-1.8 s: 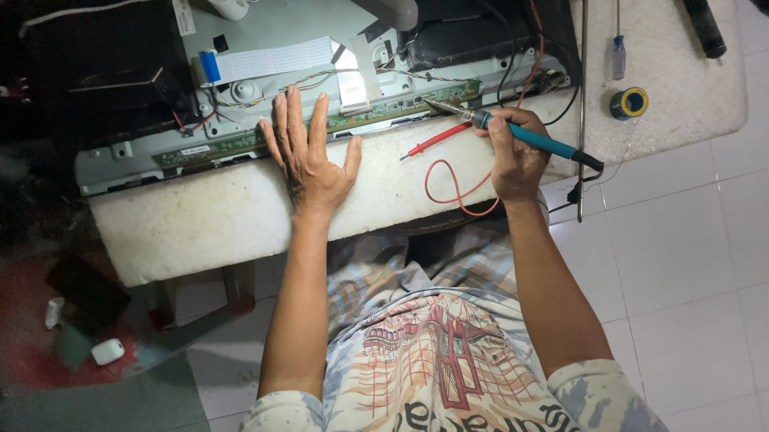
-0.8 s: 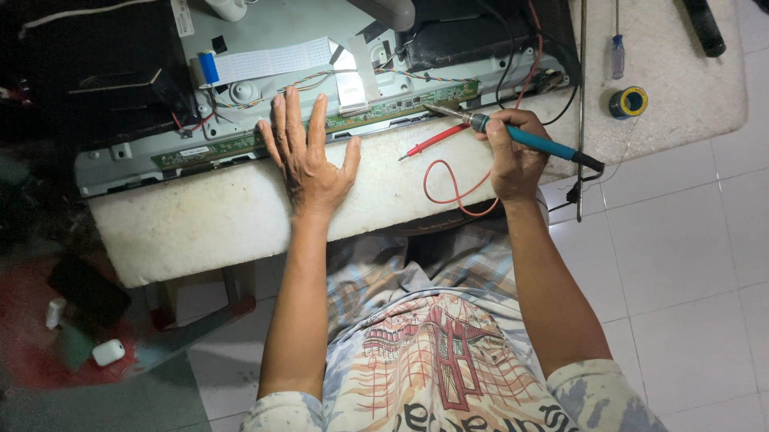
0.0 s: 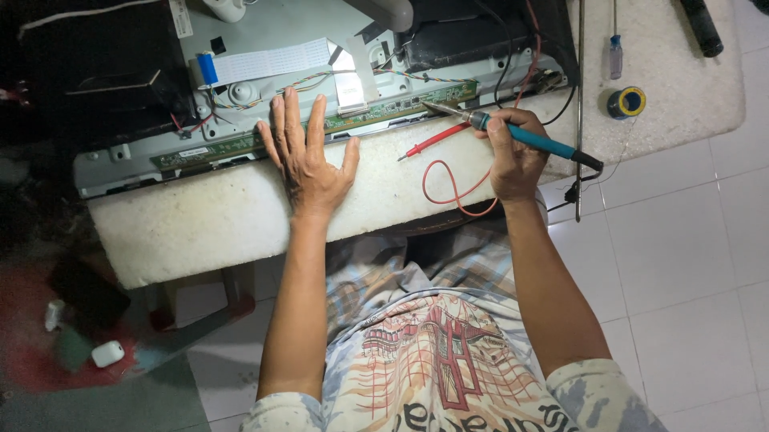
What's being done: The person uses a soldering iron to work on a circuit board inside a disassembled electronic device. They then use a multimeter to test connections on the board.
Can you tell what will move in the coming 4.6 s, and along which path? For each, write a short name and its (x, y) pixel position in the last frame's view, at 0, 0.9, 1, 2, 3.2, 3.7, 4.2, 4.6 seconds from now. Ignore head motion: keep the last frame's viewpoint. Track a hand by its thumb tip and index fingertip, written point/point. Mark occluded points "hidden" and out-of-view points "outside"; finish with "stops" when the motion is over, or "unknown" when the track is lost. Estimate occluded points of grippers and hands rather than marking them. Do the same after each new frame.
right hand: (492, 119)/(489, 117) (490, 117)/(490, 121) (508, 120)/(505, 126) (513, 121)/(506, 124) stops

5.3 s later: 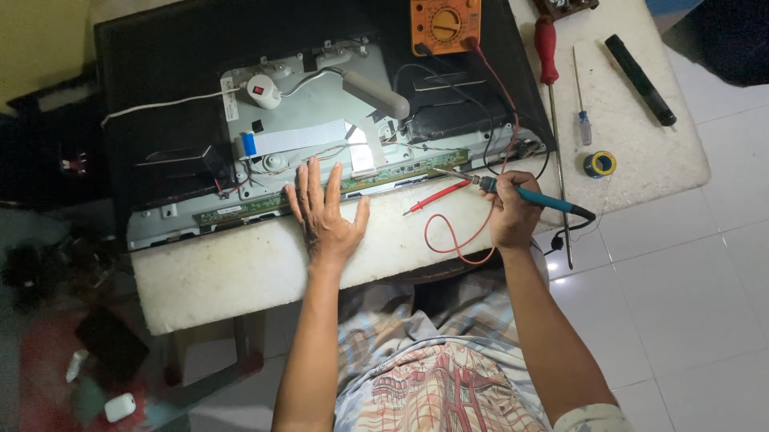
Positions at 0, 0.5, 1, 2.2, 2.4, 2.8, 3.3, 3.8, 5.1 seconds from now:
teal soldering iron: (512, 190) (533, 189) (658, 15) outside outside hidden hidden hidden hidden
gooseneck lamp with grey head and white base: (374, 94) (374, 94) (374, 94) (374, 94) (374, 94) (374, 94) (374, 94) (374, 94) (418, 86)
left hand: (366, 198)/(340, 166) (366, 199)/(340, 168) (363, 202)/(337, 171) (362, 200)/(337, 170) (365, 197)/(339, 168) (366, 197)/(339, 168) (366, 196)/(344, 168) (330, 205)/(308, 187) (296, 101)/(277, 85)
right hand: (504, 179)/(500, 181) (523, 174)/(518, 177) outside (550, 73)/(552, 63) (495, 175)/(503, 151) (474, 191)/(476, 178) (479, 188)/(479, 181) (472, 189)/(474, 183) (400, 119)/(400, 113)

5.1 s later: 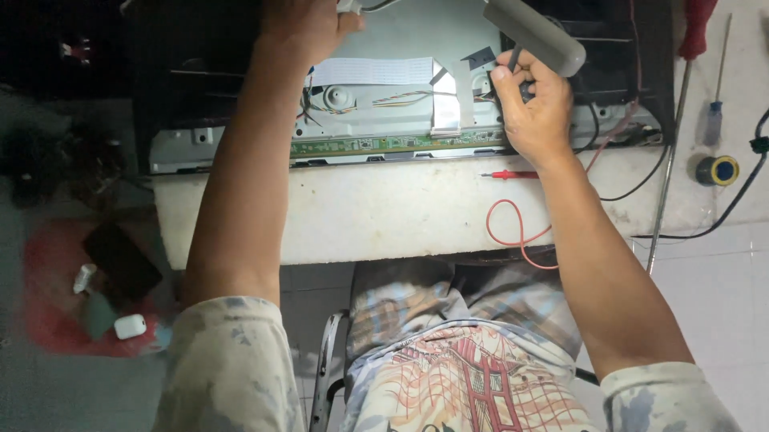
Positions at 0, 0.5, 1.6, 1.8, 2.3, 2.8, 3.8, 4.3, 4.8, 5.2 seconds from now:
red multimeter probe: (520, 174) (520, 174) (520, 174) (520, 174) (520, 174) (520, 174) (520, 174) (520, 174) (540, 172) (443, 195)
black multimeter probe: (514, 60) (512, 70) (526, 56) (540, 60) (538, 55) (536, 61) (543, 69) (544, 145) (626, 215) (572, 214)
gooseneck lamp with grey head and white base: (532, 32) (527, 51) hidden hidden (427, 49) (439, 67) (463, 101) (471, 97) stops
right hand: (500, 73)/(500, 64) (500, 77)/(505, 65) (509, 72)/(512, 65) (517, 71)/(519, 63) (516, 71)/(518, 65) (515, 73)/(520, 64) (529, 72)/(531, 69) (516, 143)/(520, 140) (605, 197)/(604, 184) (559, 211)/(541, 192)

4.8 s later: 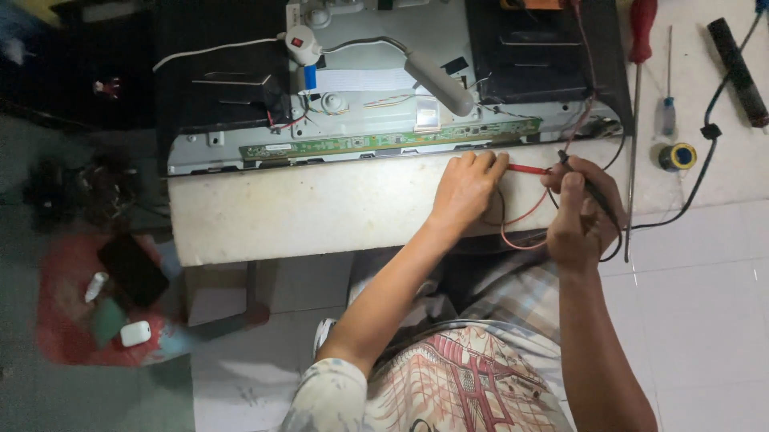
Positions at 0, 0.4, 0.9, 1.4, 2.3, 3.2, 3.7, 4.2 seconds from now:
red multimeter probe: (519, 168) (431, 189) (398, 184) (410, 170) (416, 170) (417, 173) (419, 168) (420, 167)
black multimeter probe: (590, 190) (538, 186) (493, 169) (493, 171) (474, 173) (478, 177) (475, 174) (473, 170)
left hand: (494, 176)/(502, 165) (435, 184)/(435, 179) (416, 164)/(413, 164) (426, 155)/(427, 142) (436, 157)/(437, 141) (437, 160)/(436, 145) (440, 159)/(438, 138) (441, 159)/(438, 137)
right hand: (570, 175)/(569, 165) (527, 183)/(511, 170) (484, 156)/(480, 139) (482, 157)/(476, 142) (463, 158)/(463, 156) (464, 157)/(468, 159) (464, 157)/(466, 156) (460, 157)/(462, 156)

